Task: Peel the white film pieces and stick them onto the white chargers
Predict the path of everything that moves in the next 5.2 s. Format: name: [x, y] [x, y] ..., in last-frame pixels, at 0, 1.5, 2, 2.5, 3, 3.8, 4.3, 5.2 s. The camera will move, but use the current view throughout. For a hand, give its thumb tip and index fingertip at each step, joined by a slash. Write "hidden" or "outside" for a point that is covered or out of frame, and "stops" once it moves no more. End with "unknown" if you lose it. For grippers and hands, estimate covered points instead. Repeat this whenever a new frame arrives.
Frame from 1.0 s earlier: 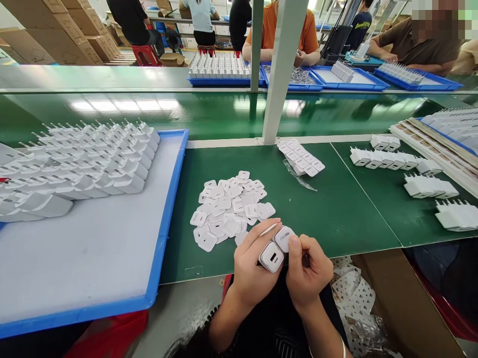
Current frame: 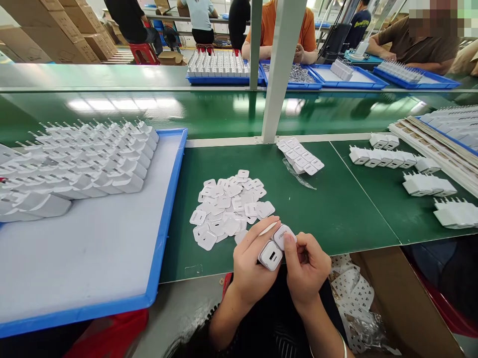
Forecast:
white film piece: hidden [308, 222] [282, 261] [278, 262] [280, 263] [276, 258] [266, 253] [263, 257]
left hand: [279, 242]/[283, 225] [296, 256]/[295, 236] [285, 249]/[289, 231] [284, 250]/[288, 231] [284, 250]/[292, 232] [280, 246]/[290, 230] [284, 249]/[284, 228] [286, 252]/[287, 231]
right hand: [286, 236]/[292, 257] [313, 220]/[308, 222] [286, 261]/[288, 271] [281, 260]/[292, 277] [282, 258]/[295, 276] [278, 256]/[294, 279] [260, 262]/[286, 225] [278, 252]/[283, 223]

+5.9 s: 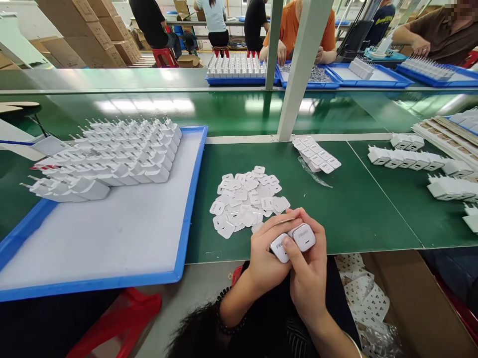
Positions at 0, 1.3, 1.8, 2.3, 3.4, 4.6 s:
pair of white chargers: [293, 242] [141, 187] hidden hidden [155, 205] [155, 205]
pair of white chargers: hidden outside outside [476, 213] [302, 254] [296, 243]
left hand: [302, 242]/[306, 223] [169, 194]/[168, 205] unknown
right hand: [289, 240]/[302, 216] [455, 216]/[452, 208] [467, 213]/outside [452, 209]/outside [300, 255]/[306, 234] [323, 226]/[320, 239]

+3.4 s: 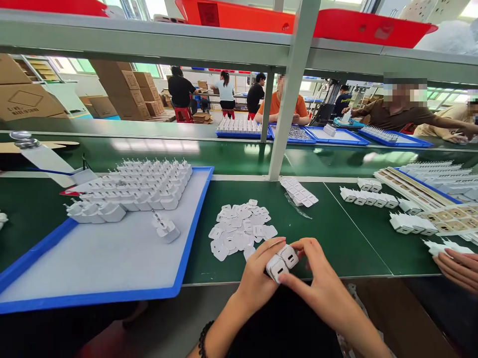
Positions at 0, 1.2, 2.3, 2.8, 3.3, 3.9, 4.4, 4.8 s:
pair of white chargers: [282, 263] [278, 255] [275, 257] [276, 257] [276, 258] [283, 271] [280, 265] [277, 258]
white film piece: hidden [294, 249] [285, 256] [284, 254] [284, 253] [292, 269] [290, 263] [286, 255]
white film piece: hidden hidden hidden hidden hidden [271, 230] [283, 218] [297, 244]
left hand: [285, 265]/[290, 246] [283, 261]/[283, 242] [279, 257]/[283, 243] [281, 257]/[284, 243] [281, 261]/[284, 243] [285, 275]/[297, 259] [283, 272]/[292, 252] [282, 264]/[287, 244]
right hand: [283, 267]/[288, 251] [300, 243]/[299, 255] [291, 251]/[295, 271] [289, 249]/[294, 269] [286, 248]/[297, 266] [269, 234]/[272, 226] [284, 216]/[280, 219] [296, 246]/[299, 235]

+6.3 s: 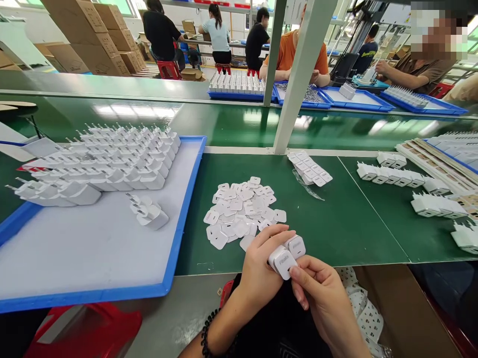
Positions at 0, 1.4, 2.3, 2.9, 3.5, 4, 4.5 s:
pair of white chargers: [287, 255] [288, 257] [283, 256] [289, 275] [78, 235] [83, 239] [88, 243]
white film piece: [296, 247] [298, 249] [294, 252] [300, 265] hidden hidden hidden
white film piece: [285, 264] [287, 265] [273, 257] [274, 277] hidden hidden hidden
left hand: [289, 254]/[296, 237] [289, 256]/[298, 240] [291, 256]/[297, 241] [296, 264]/[305, 251] [107, 238]/[127, 241] [119, 239]/[146, 229] [238, 234]/[226, 211]
right hand: [289, 264]/[295, 285] [289, 265]/[299, 285] [270, 263]/[287, 231] [282, 264]/[294, 241] [296, 253]/[288, 249] unknown

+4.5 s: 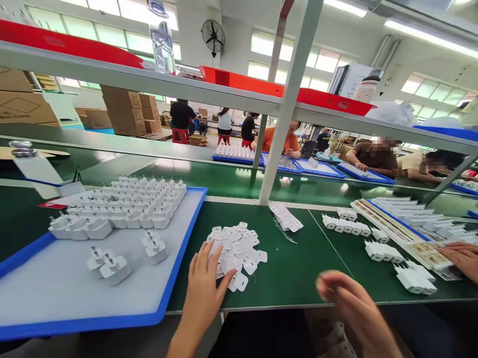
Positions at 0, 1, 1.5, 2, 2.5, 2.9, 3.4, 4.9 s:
small stack of white film pieces: hidden hidden [235, 221] [246, 237] [249, 239] [249, 247] [247, 245] [235, 241]
left hand: [230, 267]/[223, 247] [230, 276]/[229, 260] [228, 275]/[228, 260] [238, 236]/[244, 231] [245, 243]/[249, 231] [248, 243]/[253, 247] [249, 243]/[259, 248] [232, 238]/[237, 232]
right hand: [309, 268]/[301, 262] [240, 232]/[240, 231] [236, 225]/[239, 225] [246, 234]/[246, 243] [248, 247]/[244, 243] [246, 249]/[244, 253] [247, 248]/[254, 244] [251, 241]/[256, 240]

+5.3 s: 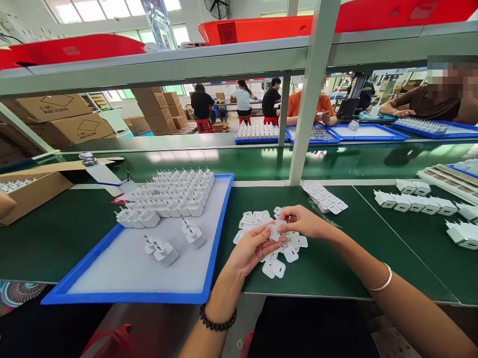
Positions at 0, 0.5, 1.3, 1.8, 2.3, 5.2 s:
small stack of white film pieces: [275, 231] [271, 228] [262, 223] [266, 225] [270, 231] [278, 239]
left hand: [271, 228]/[279, 223] [270, 225]/[275, 222] [260, 221]/[260, 213] [269, 222]/[266, 213] [264, 222]/[269, 215] unknown
right hand: [277, 231]/[284, 229] [270, 222]/[259, 216] [278, 236]/[286, 231] [281, 216]/[286, 215] [281, 224]/[274, 234] [282, 246]/[268, 234]

